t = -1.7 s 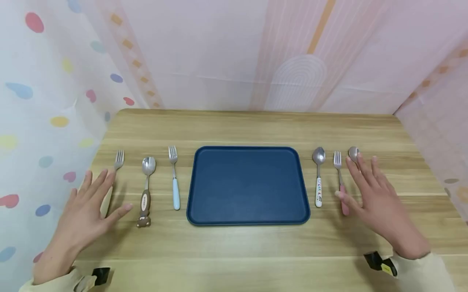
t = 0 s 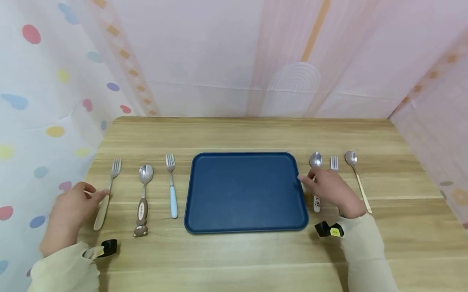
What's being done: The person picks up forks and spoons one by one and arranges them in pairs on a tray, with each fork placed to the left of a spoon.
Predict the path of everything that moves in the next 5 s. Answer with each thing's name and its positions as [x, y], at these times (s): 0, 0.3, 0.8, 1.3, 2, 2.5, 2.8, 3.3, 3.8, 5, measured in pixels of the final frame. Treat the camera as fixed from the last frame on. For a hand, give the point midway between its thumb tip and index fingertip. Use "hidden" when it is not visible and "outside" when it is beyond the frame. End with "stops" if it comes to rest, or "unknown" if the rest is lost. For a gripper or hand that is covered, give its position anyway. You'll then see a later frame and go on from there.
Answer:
fork with cream handle: [108, 193] [109, 192] [110, 193] [109, 192] [108, 194] [110, 192] [115, 189] [144, 185] [184, 179] [205, 191]
left hand: [92, 191] [101, 196] [99, 199] [101, 199] [101, 201] [104, 199] [108, 195] [137, 190] [171, 186] [193, 197]

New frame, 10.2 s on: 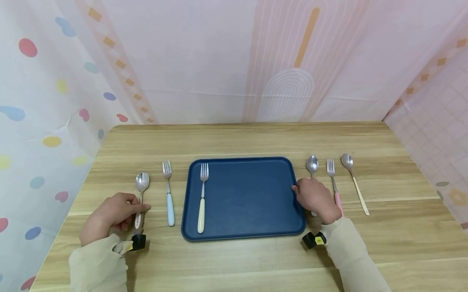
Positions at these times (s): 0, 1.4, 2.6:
spoon with brown bear handle: [140, 208] [143, 205] [172, 194]
left hand: [135, 210] [135, 210] [163, 197]

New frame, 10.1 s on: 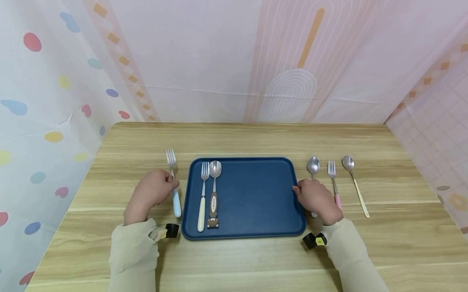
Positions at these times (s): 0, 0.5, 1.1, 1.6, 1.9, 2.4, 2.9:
fork with light blue handle: [174, 183] [180, 179] [192, 180] [212, 183] [223, 187] [230, 192] [232, 193]
left hand: [164, 186] [168, 183] [180, 183] [199, 188] [211, 191] [218, 194] [220, 196]

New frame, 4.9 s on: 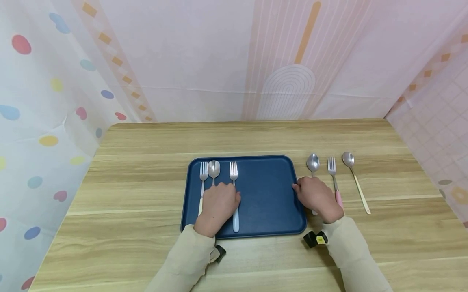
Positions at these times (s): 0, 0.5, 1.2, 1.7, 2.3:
left hand: [224, 197] [225, 198] [197, 182] [176, 185] [176, 189]

